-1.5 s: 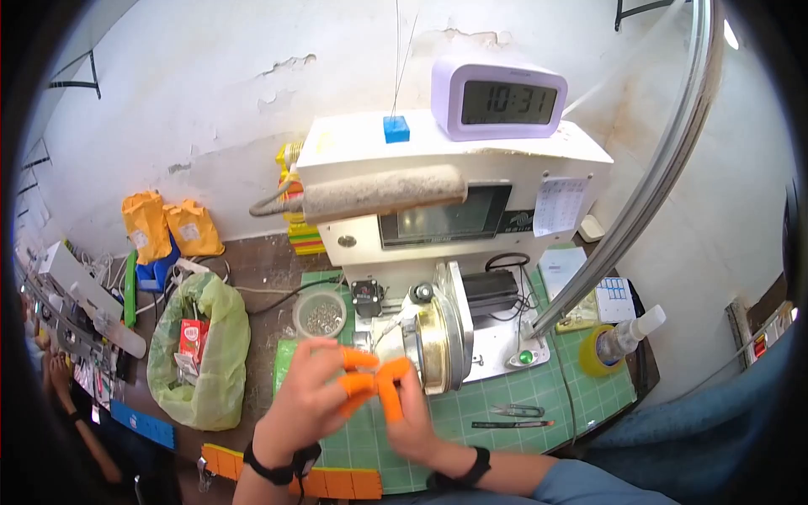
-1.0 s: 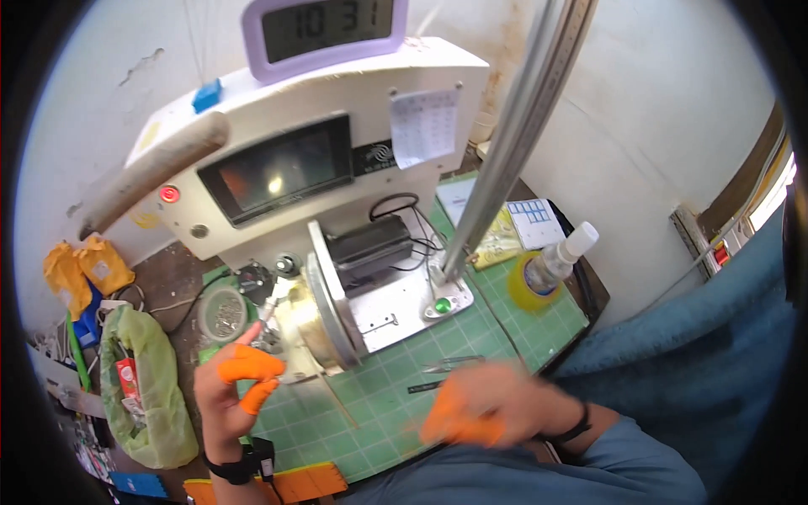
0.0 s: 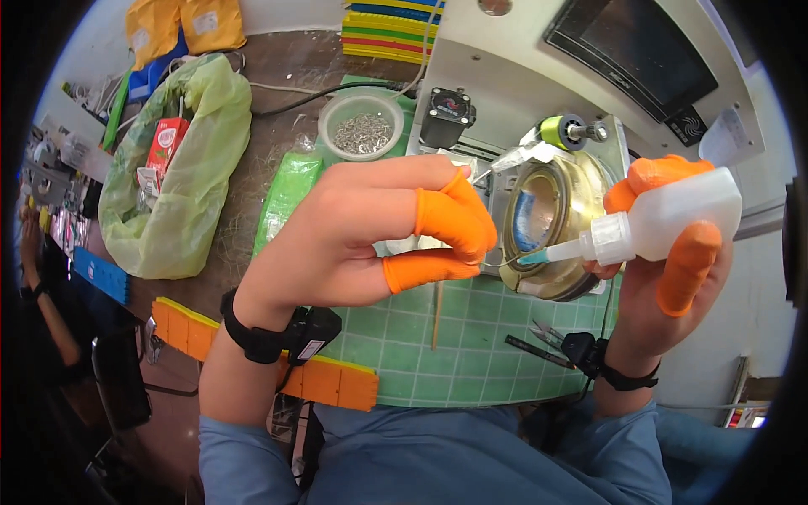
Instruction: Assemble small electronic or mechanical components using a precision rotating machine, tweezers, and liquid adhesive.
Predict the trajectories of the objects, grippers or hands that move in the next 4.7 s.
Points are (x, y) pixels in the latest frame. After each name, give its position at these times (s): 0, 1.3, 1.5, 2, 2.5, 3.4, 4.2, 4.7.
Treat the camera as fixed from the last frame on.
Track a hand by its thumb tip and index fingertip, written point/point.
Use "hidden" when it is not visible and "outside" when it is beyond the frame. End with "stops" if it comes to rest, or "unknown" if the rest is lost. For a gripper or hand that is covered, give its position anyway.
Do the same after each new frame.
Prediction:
small translucent glue bottle with needle tip: (663, 221) (556, 395) (742, 343) (707, 313) hidden hidden hidden hidden
black tweezers: (538, 351) (538, 351) (538, 351) (538, 351) (538, 351) (639, 373) (643, 278) (610, 285)
left hand: (466, 272)/(465, 250) (433, 272)/(434, 253) (428, 276)/(415, 251) (438, 260)/(422, 237) (448, 253)/(444, 237) (475, 255)/(474, 233) (467, 262)/(460, 248) (466, 263)/(460, 246)
right hand: (711, 237)/(647, 155) (531, 413)/(542, 380) (756, 343)/(751, 320) (705, 311)/(703, 299) (667, 364)/(671, 354) (655, 357)/(660, 306) (618, 279)/(621, 241) (543, 327)/(578, 261)

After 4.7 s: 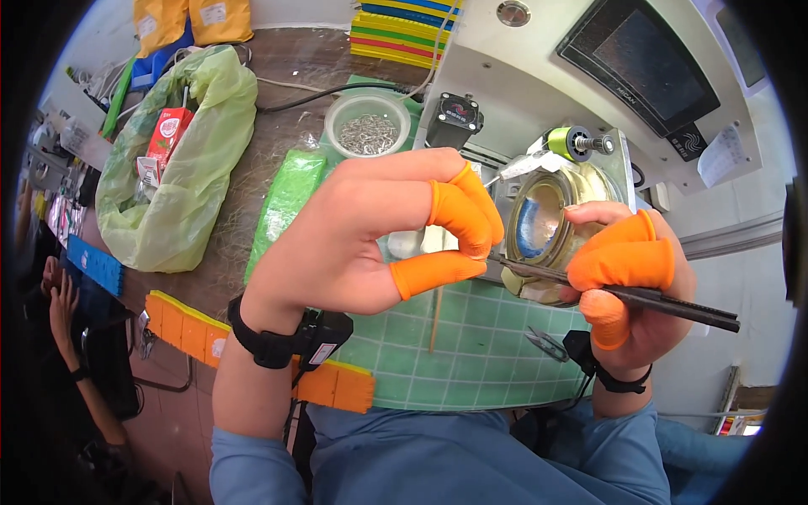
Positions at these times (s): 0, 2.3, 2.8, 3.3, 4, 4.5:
left hand: (472, 268)/(467, 251) (517, 240)/(509, 233) (261, 310)/(239, 302) unknown

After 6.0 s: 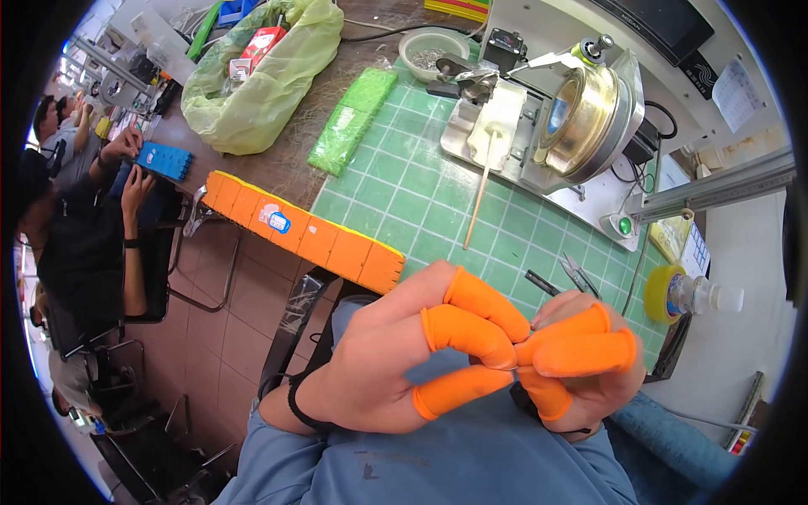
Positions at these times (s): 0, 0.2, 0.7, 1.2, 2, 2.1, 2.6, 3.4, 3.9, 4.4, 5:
left hand: (506, 386)/(491, 363) (508, 377)/(500, 363) (503, 381)/(501, 360) (500, 387)/(492, 369) (499, 367)/(499, 349) (505, 355)/(501, 340) outside unknown
right hand: (499, 367)/(533, 348) (504, 366)/(538, 343) (519, 378)/(552, 345) (539, 390)/(552, 347) (529, 360)/(552, 317) (537, 332)/(577, 273) (505, 321)/(541, 307) (491, 345)/(522, 329) (480, 339)/(509, 333) (484, 309)/(506, 288) (488, 307)/(504, 289)

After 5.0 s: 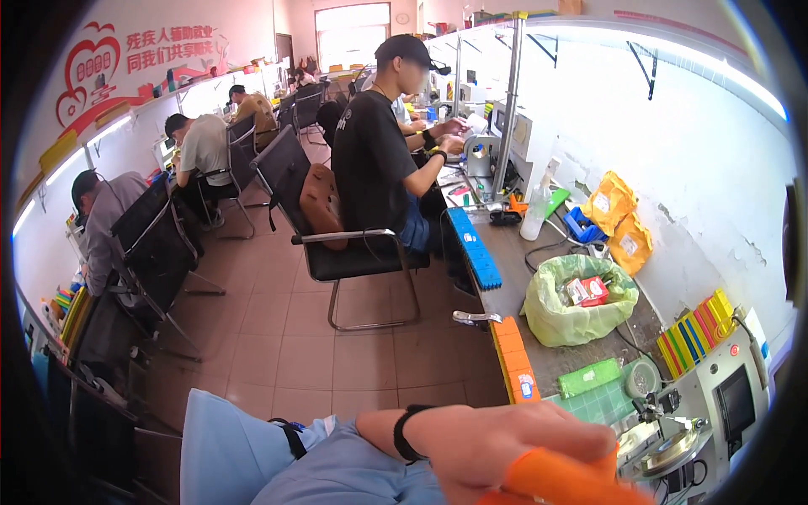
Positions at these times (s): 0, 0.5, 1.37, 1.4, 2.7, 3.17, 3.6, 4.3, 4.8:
left hand: outside (579, 490)/(595, 470) (570, 489)/(579, 480) (570, 490)/(579, 480) (403, 208)/(407, 199) (264, 186)/(267, 174) (211, 184)/(210, 179) (327, 121)/(321, 111) (491, 403)/(501, 396)
right hand: (573, 504)/(585, 501) (583, 496)/(593, 503) (573, 491)/(579, 500) (573, 491)/(579, 500) outside (577, 493)/(569, 493) (575, 495)/(569, 495) (550, 473)/(545, 473) (530, 466)/(522, 460)

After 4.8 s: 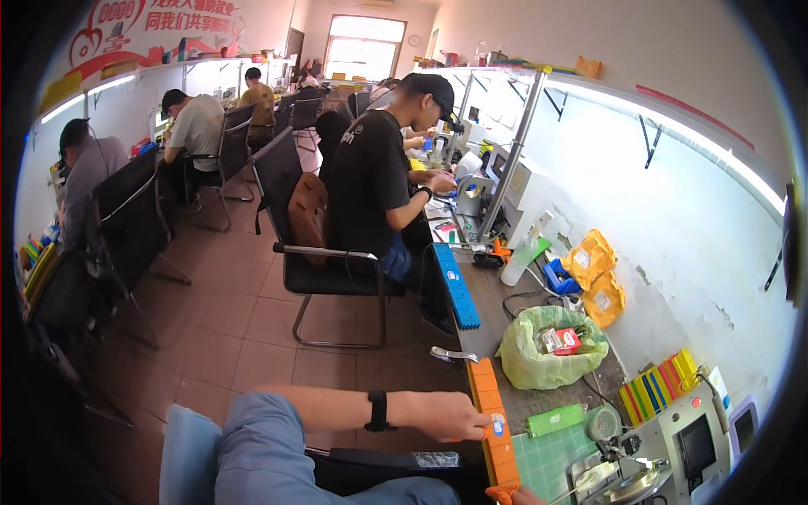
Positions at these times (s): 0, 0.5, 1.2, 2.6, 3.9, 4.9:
left hand: (462, 437)/(474, 432) (445, 465)/(459, 462) (446, 432)/(458, 429) (468, 419)/(472, 413) (465, 427)/(469, 421) (512, 490)/(531, 482)
right hand: (502, 497)/(494, 491) (501, 492)/(492, 486) (497, 492)/(506, 481) (486, 496)/(512, 468) (499, 489)/(516, 467) (515, 500)/(535, 478)

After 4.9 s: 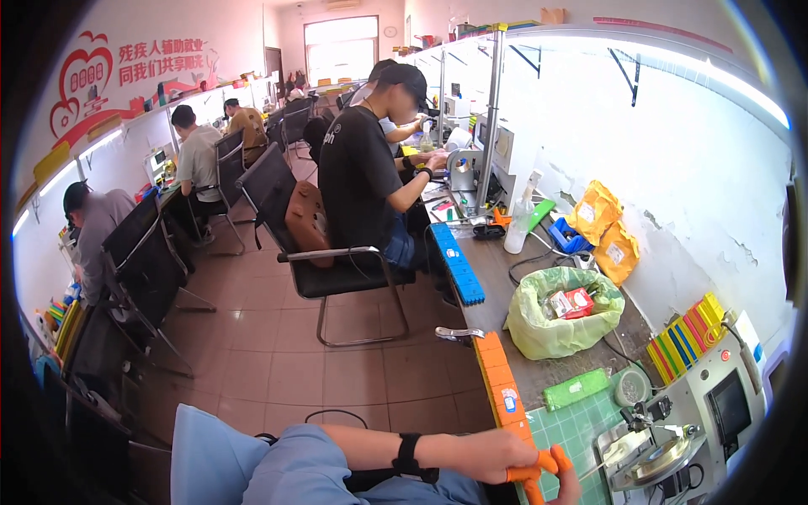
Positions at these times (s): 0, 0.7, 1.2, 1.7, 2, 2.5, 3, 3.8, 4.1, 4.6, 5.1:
left hand: (526, 470)/(546, 461) outside outside outside outside (541, 503)/(561, 491) outside outside/(553, 501) outside/(552, 503) outside/(560, 495) outside/(557, 497)
right hand: (531, 481)/(552, 456) (542, 501)/(548, 488) outside/(546, 485) outside/(540, 485) outside/(536, 485) outside/(541, 497) outside outside outside outside/(537, 497) outside/(550, 483)

